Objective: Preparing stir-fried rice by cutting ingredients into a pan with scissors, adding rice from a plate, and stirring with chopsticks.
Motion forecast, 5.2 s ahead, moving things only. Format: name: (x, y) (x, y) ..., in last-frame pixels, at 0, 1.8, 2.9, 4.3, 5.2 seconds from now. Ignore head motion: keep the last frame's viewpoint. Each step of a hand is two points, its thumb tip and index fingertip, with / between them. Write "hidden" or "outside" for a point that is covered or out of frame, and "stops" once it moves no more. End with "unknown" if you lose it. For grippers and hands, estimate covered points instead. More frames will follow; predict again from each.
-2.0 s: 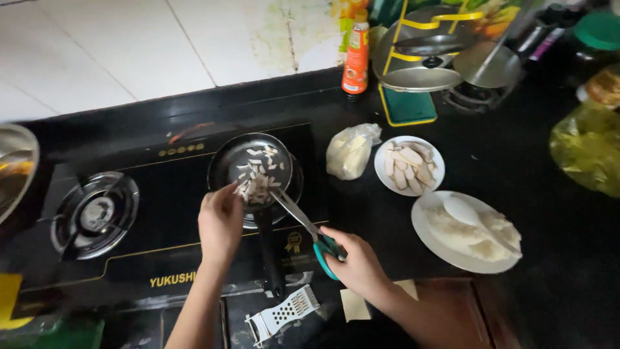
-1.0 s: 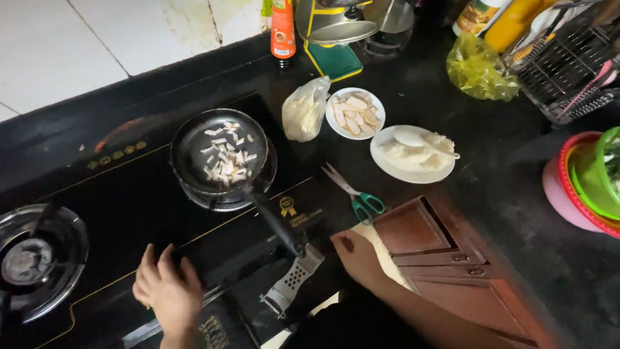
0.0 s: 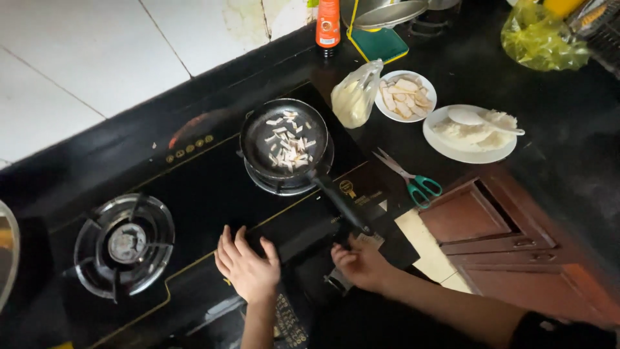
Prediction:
white oval plate of rice: (470, 134) (470, 134) (464, 138) (274, 208) (257, 183)
white plastic rice paddle: (480, 121) (485, 122) (523, 102) (319, 157) (285, 164)
left hand: (260, 238)/(242, 228) (448, 203)/(450, 201) (442, 150)/(424, 152) (240, 257)/(233, 244) (227, 219)/(223, 211)
right hand: (349, 236)/(338, 244) (515, 140)/(506, 132) (537, 118)/(525, 127) (370, 170)/(350, 156) (341, 178)/(308, 164)

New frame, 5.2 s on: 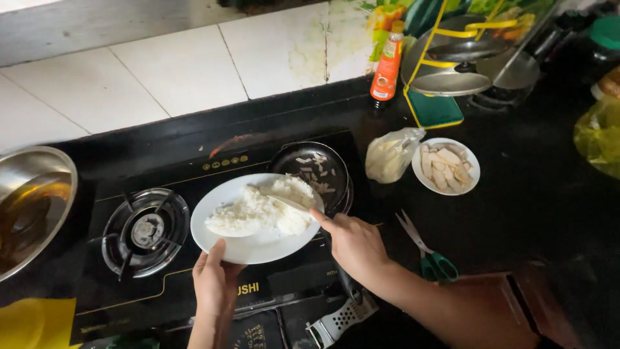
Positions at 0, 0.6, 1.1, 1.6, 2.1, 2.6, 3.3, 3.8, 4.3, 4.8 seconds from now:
white oval plate of rice: (257, 218) (258, 212) (253, 210) (253, 213) (253, 216) (256, 213) (250, 215) (252, 217) (249, 216) (208, 273)
white plastic rice paddle: (294, 205) (298, 197) (303, 189) (304, 193) (298, 187) (300, 191) (306, 186) (299, 196) (291, 190) (316, 166)
left hand: (221, 242)/(223, 232) (226, 236)/(224, 224) (217, 233)/(218, 225) (217, 236)/(219, 227) (226, 245)/(224, 233) (230, 242)/(227, 228) (217, 242)/(215, 227) (219, 244)/(218, 231) (213, 248)/(207, 230) (181, 313)/(180, 299)
right hand: (342, 235)/(312, 212) (336, 228)/(314, 201) (335, 213)/(320, 195) (338, 219)/(319, 195) (326, 226)/(309, 193) (322, 219)/(314, 196) (334, 214)/(319, 190) (334, 227)/(312, 203) (325, 222)/(309, 198) (346, 187)/(332, 170)

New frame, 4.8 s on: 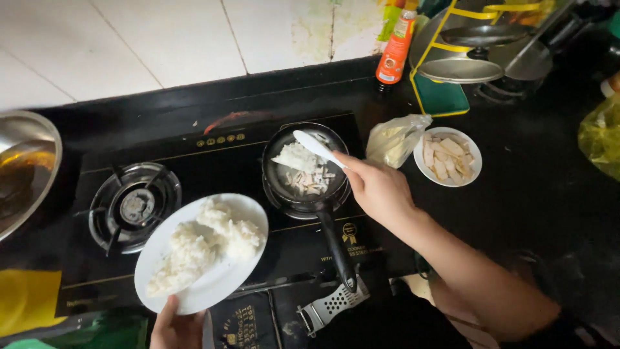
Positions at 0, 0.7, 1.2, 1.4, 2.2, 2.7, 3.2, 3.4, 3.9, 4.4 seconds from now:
white oval plate of rice: (201, 254) (199, 275) (204, 271) (202, 269) (202, 265) (207, 262) (204, 262) (224, 233) (269, 198) (255, 222)
white plastic rice paddle: (319, 148) (310, 154) (302, 176) (301, 163) (301, 177) (296, 190) (282, 202) (275, 200) (308, 184) (318, 160)
left hand: (173, 293)/(172, 278) (181, 318)/(173, 302) (183, 312)/(179, 294) (182, 309)/(175, 289) (185, 308)/(181, 290) (191, 307)/(187, 296) (168, 308)/(165, 289) (169, 265)/(175, 248) (210, 212)/(217, 207) (200, 238)/(206, 228)
right hand: (349, 172)/(336, 153) (346, 172)/(322, 153) (344, 185)/(316, 171) (337, 173)/(316, 163) (329, 189)/(315, 176) (324, 200)/(310, 188) (333, 213)/(306, 200) (332, 211)/(301, 201) (359, 200)/(331, 187) (356, 180)/(340, 164)

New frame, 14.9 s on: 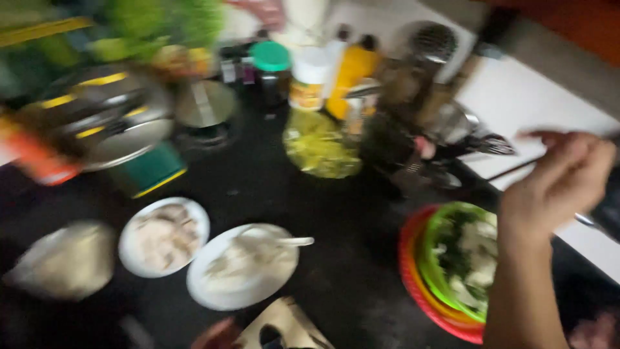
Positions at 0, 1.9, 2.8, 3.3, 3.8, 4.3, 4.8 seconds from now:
pair of wooden chopsticks: (523, 166) outside outside outside outside outside outside
right hand: (577, 142)/(548, 140) outside outside outside outside outside outside

